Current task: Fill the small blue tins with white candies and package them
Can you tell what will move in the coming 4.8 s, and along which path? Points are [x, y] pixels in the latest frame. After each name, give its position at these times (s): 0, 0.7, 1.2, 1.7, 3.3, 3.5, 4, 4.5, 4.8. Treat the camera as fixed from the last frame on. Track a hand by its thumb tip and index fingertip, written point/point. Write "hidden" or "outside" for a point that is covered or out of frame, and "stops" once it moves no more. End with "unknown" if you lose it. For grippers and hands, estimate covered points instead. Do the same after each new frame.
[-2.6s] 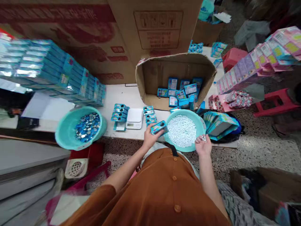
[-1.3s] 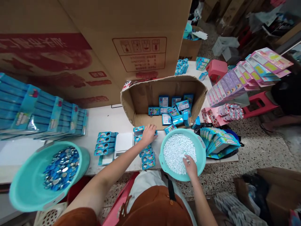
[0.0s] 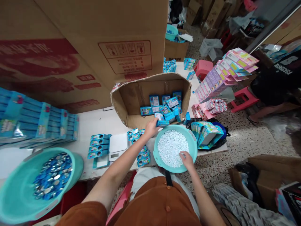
small blue tin: [162, 123] hidden hidden [166, 156] [174, 159] [175, 157] [176, 158] [178, 158] [178, 155]
right hand: [180, 154]/[180, 153] [162, 152]/[164, 148] unknown

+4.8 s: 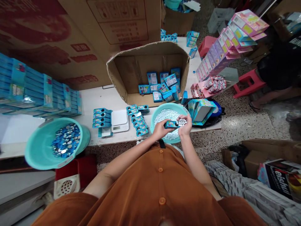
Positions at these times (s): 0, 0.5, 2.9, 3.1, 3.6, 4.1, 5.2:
small blue tin: [171, 124] [173, 122] [162, 119] [162, 120] [164, 126] [166, 128] [168, 125]
left hand: [174, 130]/[173, 121] [173, 128]/[173, 121] [164, 123]/[160, 117] [164, 123]/[162, 117] [164, 129]/[164, 123] [167, 130]/[167, 123] [170, 129]/[170, 122]

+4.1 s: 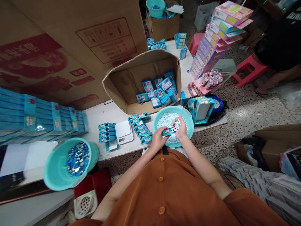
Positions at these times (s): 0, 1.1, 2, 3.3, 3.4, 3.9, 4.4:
small blue tin: [168, 132] [168, 130] [172, 129] [143, 118] [144, 117] [148, 117] hidden
left hand: [169, 134]/[168, 127] [172, 133]/[170, 125] [174, 133]/[172, 127] [146, 121]/[142, 117] [147, 120]/[144, 116] [147, 121]/[147, 116] [154, 110]/[152, 104]
right hand: [181, 114]/[177, 120] [183, 115]/[177, 121] [184, 115]/[178, 121] [176, 133]/[176, 135] [177, 134]/[176, 136] [188, 134]/[194, 130] [185, 134]/[186, 135]

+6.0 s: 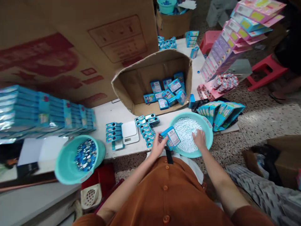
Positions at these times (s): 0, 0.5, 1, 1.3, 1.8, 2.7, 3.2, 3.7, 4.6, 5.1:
small blue tin: [171, 137] [169, 139] [169, 137] [169, 140] [181, 140] [182, 138] [184, 138] [187, 137] [190, 136] [191, 137]
left hand: [167, 137]/[164, 135] [169, 142]/[165, 135] [172, 146]/[166, 133] [173, 145]/[169, 138] [178, 145]/[181, 137] [180, 145]/[185, 137] unknown
right hand: [193, 132]/[196, 130] [181, 138]/[181, 138] [178, 136]/[176, 138] [186, 131]/[184, 135] [200, 127]/[197, 129] [198, 128]/[195, 133] unknown

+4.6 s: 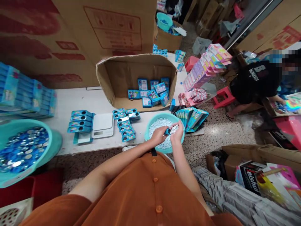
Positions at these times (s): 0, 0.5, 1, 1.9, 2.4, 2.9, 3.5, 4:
small blue tin: [167, 132] [168, 133] [168, 133] [159, 127] [149, 129] [156, 130] [162, 130] [163, 131]
left hand: [167, 135]/[170, 130] [168, 136]/[171, 130] [168, 136]/[171, 130] [159, 131]/[159, 124] [150, 132]/[149, 126] [156, 133]/[156, 126] [160, 134]/[162, 127] [159, 134]/[165, 127]
right hand: [181, 121]/[176, 126] [182, 122]/[176, 126] [181, 123]/[174, 127] [180, 126]/[177, 129] [154, 135]/[155, 132] [162, 131]/[161, 135] [181, 123]/[179, 125] [178, 119]/[175, 123]

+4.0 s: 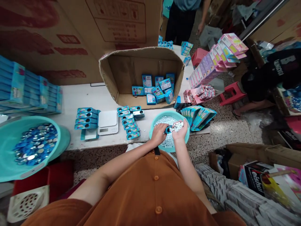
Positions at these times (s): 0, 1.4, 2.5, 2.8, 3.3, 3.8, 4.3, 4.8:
left hand: [164, 134]/[170, 127] [169, 132]/[172, 126] [170, 133]/[173, 126] [171, 132]/[173, 126] [172, 132]/[172, 125] [171, 132]/[172, 125] [172, 131]/[171, 124] [172, 129]/[168, 124]
right hand: [184, 119]/[181, 123] [184, 118]/[180, 120] [184, 119]/[178, 122] [185, 118]/[178, 120] [184, 119]/[175, 122] [182, 122]/[171, 122] [169, 131]/[168, 123] [165, 138]/[174, 125]

